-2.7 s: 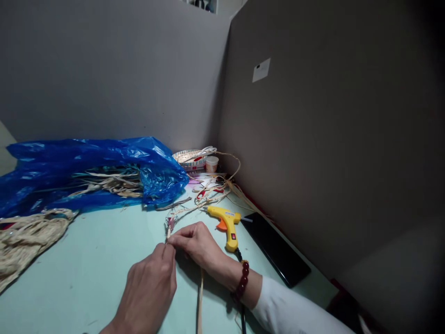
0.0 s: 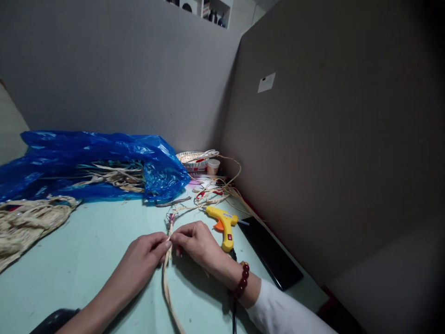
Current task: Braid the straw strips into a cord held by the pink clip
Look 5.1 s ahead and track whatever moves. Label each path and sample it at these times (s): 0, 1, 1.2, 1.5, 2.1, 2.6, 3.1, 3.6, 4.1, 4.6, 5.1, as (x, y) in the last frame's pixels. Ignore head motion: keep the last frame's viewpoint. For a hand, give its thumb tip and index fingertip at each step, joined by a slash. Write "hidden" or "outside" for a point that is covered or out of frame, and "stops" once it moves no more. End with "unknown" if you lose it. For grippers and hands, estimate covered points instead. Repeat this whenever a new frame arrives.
left hand: (174, 240)/(167, 256) (176, 242)/(172, 263) (172, 236)/(169, 243) (176, 240)/(174, 251) (175, 238)/(163, 250) (177, 240)/(165, 256) (176, 237)/(168, 248) (177, 243)/(169, 256) (168, 244)/(164, 263) (169, 256)/(172, 262) (150, 215)/(151, 225)
right hand: (176, 238)/(175, 253) (176, 239)/(176, 251) (176, 240)/(170, 253) (177, 240)/(170, 256) (179, 240)/(174, 249) (172, 249)/(172, 260) (174, 232)/(177, 249) (174, 241)/(176, 255) (177, 241)/(177, 254) (170, 241)/(171, 250) (175, 239)/(171, 244)

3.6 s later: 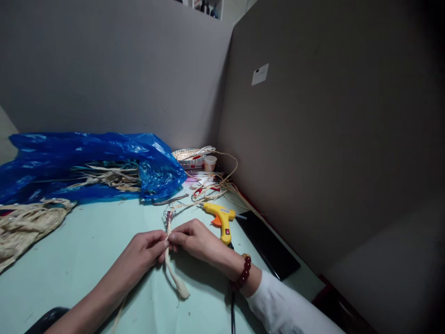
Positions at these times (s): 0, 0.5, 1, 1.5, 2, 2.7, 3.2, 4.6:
left hand: (175, 240)/(167, 253) (166, 242)/(162, 260) (167, 253)/(172, 259) (146, 213)/(148, 223) (152, 219)/(151, 221) (173, 238)/(169, 243) (172, 242)/(158, 256) (170, 248)/(163, 260)
right hand: (172, 238)/(175, 251) (174, 238)/(176, 251) (167, 238)/(169, 247) (172, 236)/(168, 241) (173, 234)/(171, 239) (172, 243)/(173, 257) (175, 247)/(179, 254) (170, 242)/(174, 255)

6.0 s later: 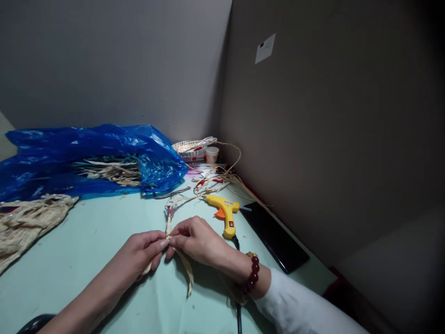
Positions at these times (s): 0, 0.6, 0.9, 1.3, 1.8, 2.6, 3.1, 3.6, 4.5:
left hand: (176, 238)/(170, 255) (169, 241)/(160, 259) (173, 234)/(167, 250) (175, 238)/(167, 253) (166, 241)/(164, 261) (178, 258)/(178, 267) (171, 236)/(167, 240) (171, 243)/(168, 258) (173, 240)/(161, 257)
right hand: (170, 241)/(167, 253) (171, 253)/(174, 261) (169, 266)/(168, 263) (164, 240)/(168, 254) (175, 239)/(175, 254) (168, 243)/(175, 254) (170, 239)/(167, 252) (171, 244)/(170, 240) (167, 265)/(164, 264)

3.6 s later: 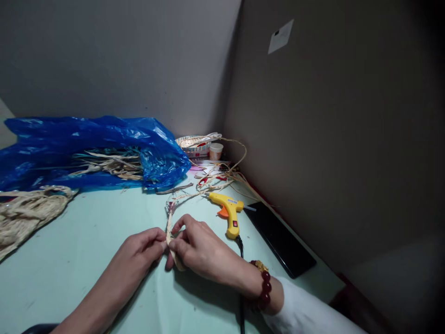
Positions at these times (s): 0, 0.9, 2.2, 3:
left hand: (172, 241)/(168, 257) (174, 238)/(161, 256) (170, 243)/(163, 266) (169, 242)/(163, 249)
right hand: (171, 243)/(171, 238) (167, 265)/(165, 263) (172, 239)/(164, 250) (164, 242)/(165, 245)

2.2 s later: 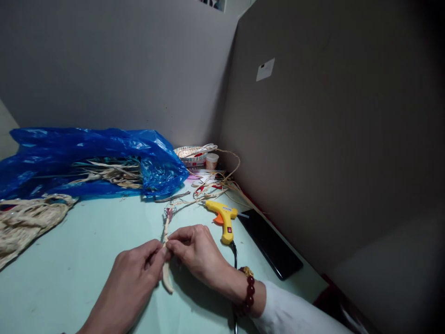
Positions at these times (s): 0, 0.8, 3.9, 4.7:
left hand: (169, 248)/(162, 270) (168, 247)/(162, 254) unknown
right hand: (171, 244)/(164, 255) (164, 246)/(165, 250) (207, 179)/(203, 176) (281, 137)/(270, 133)

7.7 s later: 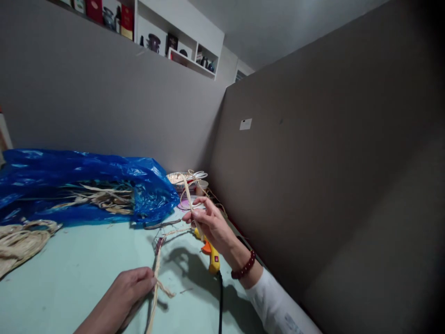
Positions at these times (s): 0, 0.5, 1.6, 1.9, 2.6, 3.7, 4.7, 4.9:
single flat straw strip: (190, 202) (154, 255) (160, 279) (162, 295) (163, 317) (160, 273) stops
left hand: (163, 275)/(151, 292) (161, 272)/(152, 287) (163, 267)/(153, 289) (165, 272)/(164, 283) (162, 268)/(153, 287) (162, 271)/(159, 275) stops
right hand: (192, 213)/(195, 205) (175, 271)/(168, 274) (171, 294)/(163, 306) (184, 329)/outside outside (166, 274)/(169, 285) (165, 278)/(167, 267) (167, 278)/(169, 290)

